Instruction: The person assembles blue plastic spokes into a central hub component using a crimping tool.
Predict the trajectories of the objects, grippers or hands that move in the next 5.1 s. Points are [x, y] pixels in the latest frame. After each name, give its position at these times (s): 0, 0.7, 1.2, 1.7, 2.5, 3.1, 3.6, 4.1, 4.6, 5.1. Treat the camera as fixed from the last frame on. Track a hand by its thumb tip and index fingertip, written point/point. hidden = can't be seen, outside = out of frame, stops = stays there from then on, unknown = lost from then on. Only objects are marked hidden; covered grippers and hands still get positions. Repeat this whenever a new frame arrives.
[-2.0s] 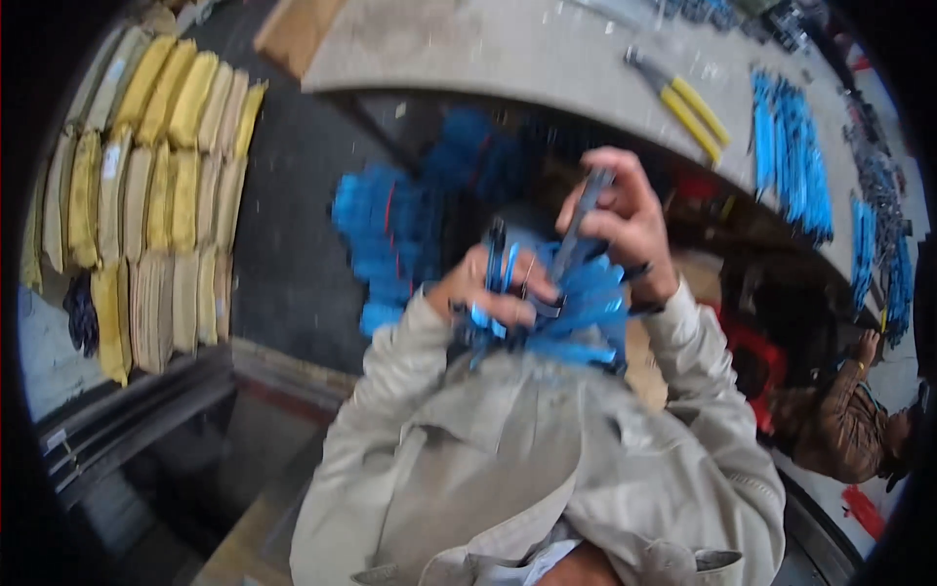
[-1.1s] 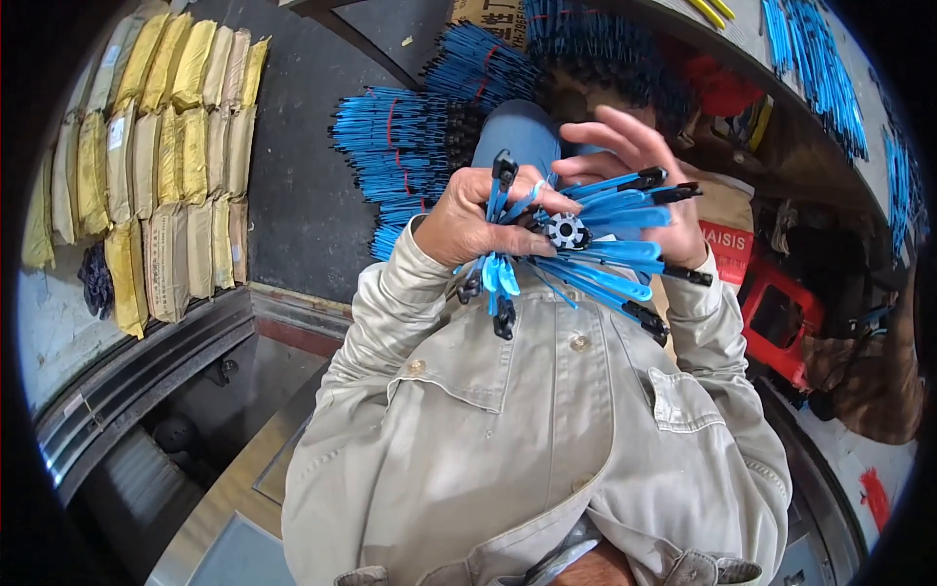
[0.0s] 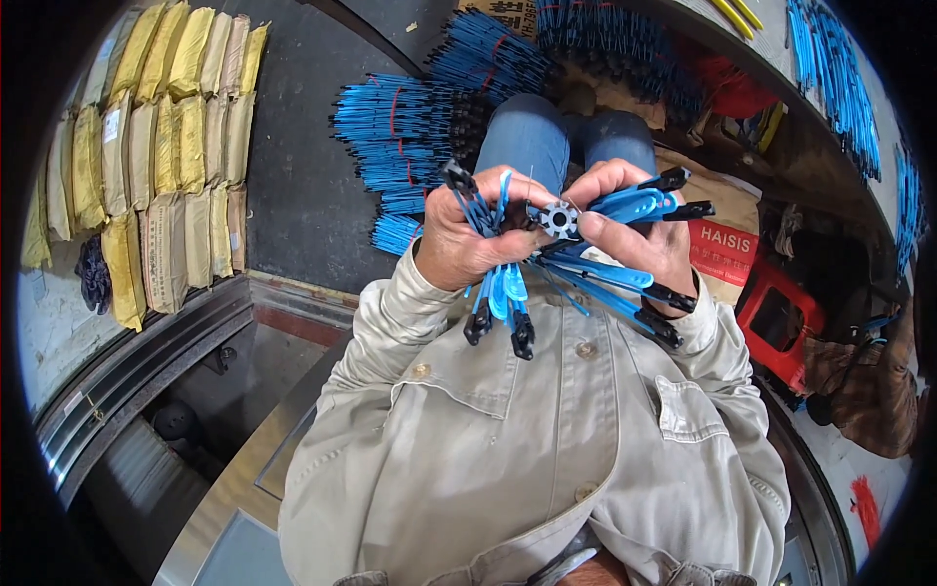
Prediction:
grey plastic notched hub: [558, 220] [556, 221] [551, 222] [551, 223] [570, 257] [566, 273] [563, 254] [533, 226] [550, 123] [575, 140]
bundle of blue spokes: [549, 246] [547, 250] [544, 249] [546, 250] [554, 276] [550, 291] [554, 261] [527, 222] [519, 154] [562, 156]
left hand: [548, 240]/[548, 206] [543, 261]/[523, 231] [543, 249]/[523, 225] [544, 253]/[552, 207] [538, 265]/[541, 238] [534, 257]/[533, 251] [539, 238]/[530, 236] [516, 197]/[519, 187] [509, 180]/[487, 122] [548, 158]/[562, 136]
right hand: [575, 228]/[572, 202] [570, 217]/[561, 201] [570, 250]/[558, 204] [553, 264]/[571, 201] [571, 286]/[574, 237] [567, 305]/[576, 252] [580, 278]/[574, 210] [549, 260]/[540, 217] [529, 132]/[533, 114] [581, 158]/[577, 139]

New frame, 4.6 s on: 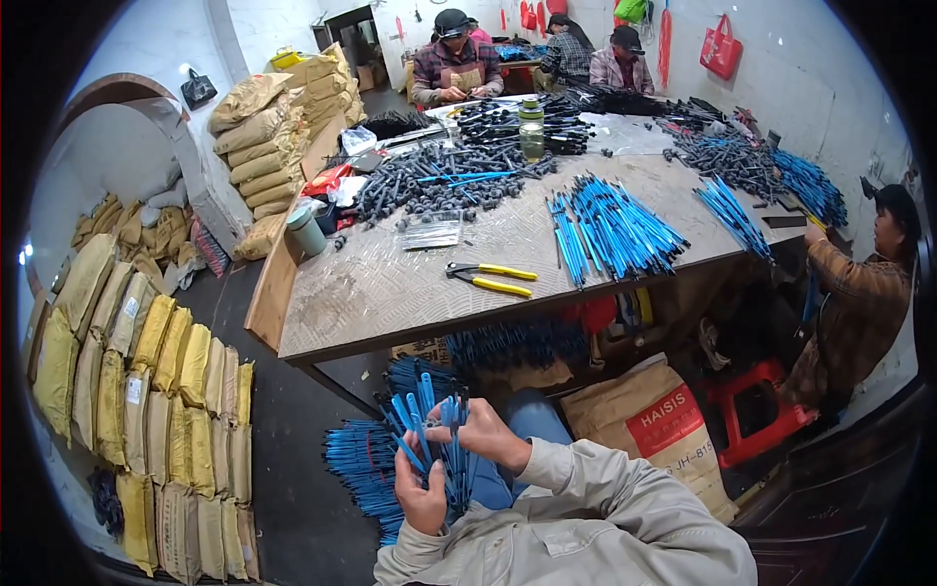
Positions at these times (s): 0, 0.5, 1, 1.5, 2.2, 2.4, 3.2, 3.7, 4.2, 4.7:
grey plastic notched hub: [444, 425] [460, 428] [454, 446] [457, 443] [445, 491] [448, 493] [425, 470] [433, 465] [433, 481] [431, 483]
bundle of blue spokes: [435, 447] [457, 439] [451, 453] [450, 446] [450, 495] [453, 496] [423, 463] [435, 461] [437, 478] [435, 479]
yellow-handled pliers: [489, 275] [489, 275] [489, 275] [489, 275] [489, 275] [489, 275] [489, 275] [483, 266] [462, 440] [456, 440]
left hand: [435, 462]/[413, 435] [453, 444]/[457, 429] [450, 460]/[450, 445] [457, 460]/[448, 442] [453, 504]/[454, 485] [470, 507]/[455, 482] [448, 472]/[437, 466] [461, 470]/[449, 454] [467, 493]/[454, 470] [466, 497]/[451, 471]
right hand: [433, 433]/[436, 424] [461, 435]/[459, 427] [465, 462]/[455, 438] [461, 457]/[456, 432] [462, 505]/[462, 500] [461, 504]/[467, 499] [470, 396]/[474, 392] [491, 272]/[505, 259] [488, 418]/[472, 405] [486, 422]/[457, 416]

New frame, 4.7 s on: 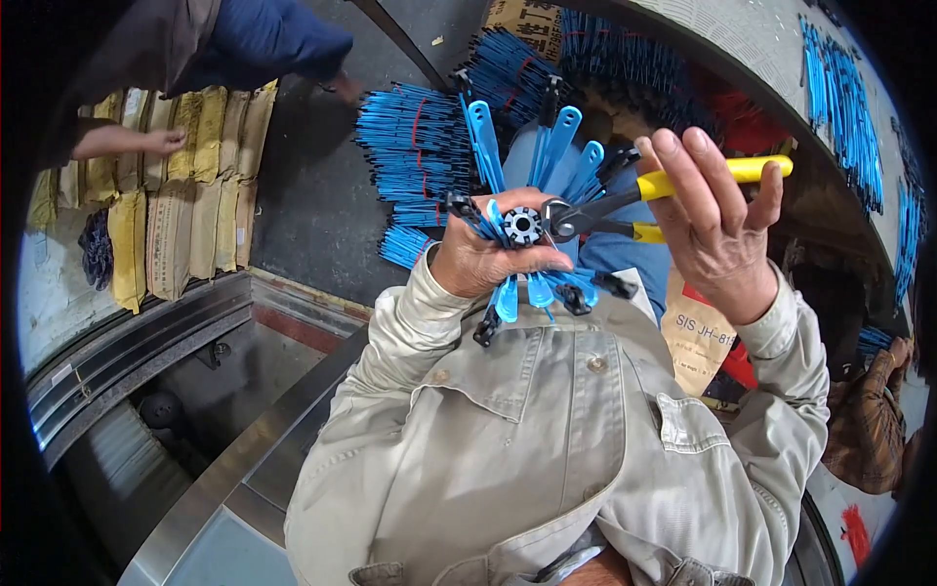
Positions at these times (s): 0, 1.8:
grey plastic notched hub: [521, 226] [542, 248]
bundle of blue spokes: [531, 223] [554, 248]
yellow-handled pliers: [644, 205] [645, 240]
left hand: [566, 276]/[562, 222] [592, 295]/[599, 218]
right hand: [660, 186]/[637, 153] [690, 233]/[652, 194]

